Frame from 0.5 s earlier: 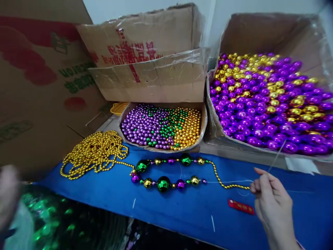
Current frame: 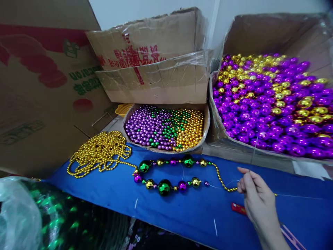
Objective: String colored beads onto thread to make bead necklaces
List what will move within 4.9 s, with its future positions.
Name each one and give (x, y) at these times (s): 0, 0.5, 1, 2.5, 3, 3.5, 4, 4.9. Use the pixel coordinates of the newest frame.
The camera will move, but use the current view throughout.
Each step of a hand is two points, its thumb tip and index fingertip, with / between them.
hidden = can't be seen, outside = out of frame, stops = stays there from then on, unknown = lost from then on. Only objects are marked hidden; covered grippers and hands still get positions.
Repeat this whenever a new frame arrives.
long metal beading needle: (255, 149) (219, 161) (184, 173) (179, 169) (195, 160) (199, 155) (196, 157) hidden
large green bead: hidden hidden (159, 159) (189, 180) (206, 175) (209, 171) (205, 172) (213, 194)
small gold bead: hidden hidden hidden hidden hidden (190, 137) (191, 146) (211, 186)
right hand: (247, 175)/(240, 170) (207, 192)/(200, 182) (203, 202)/(194, 191) (204, 193)/(196, 188) (217, 191)/(211, 190) (219, 189)/(213, 188) (217, 189)/(209, 186) (223, 201)/(218, 200)

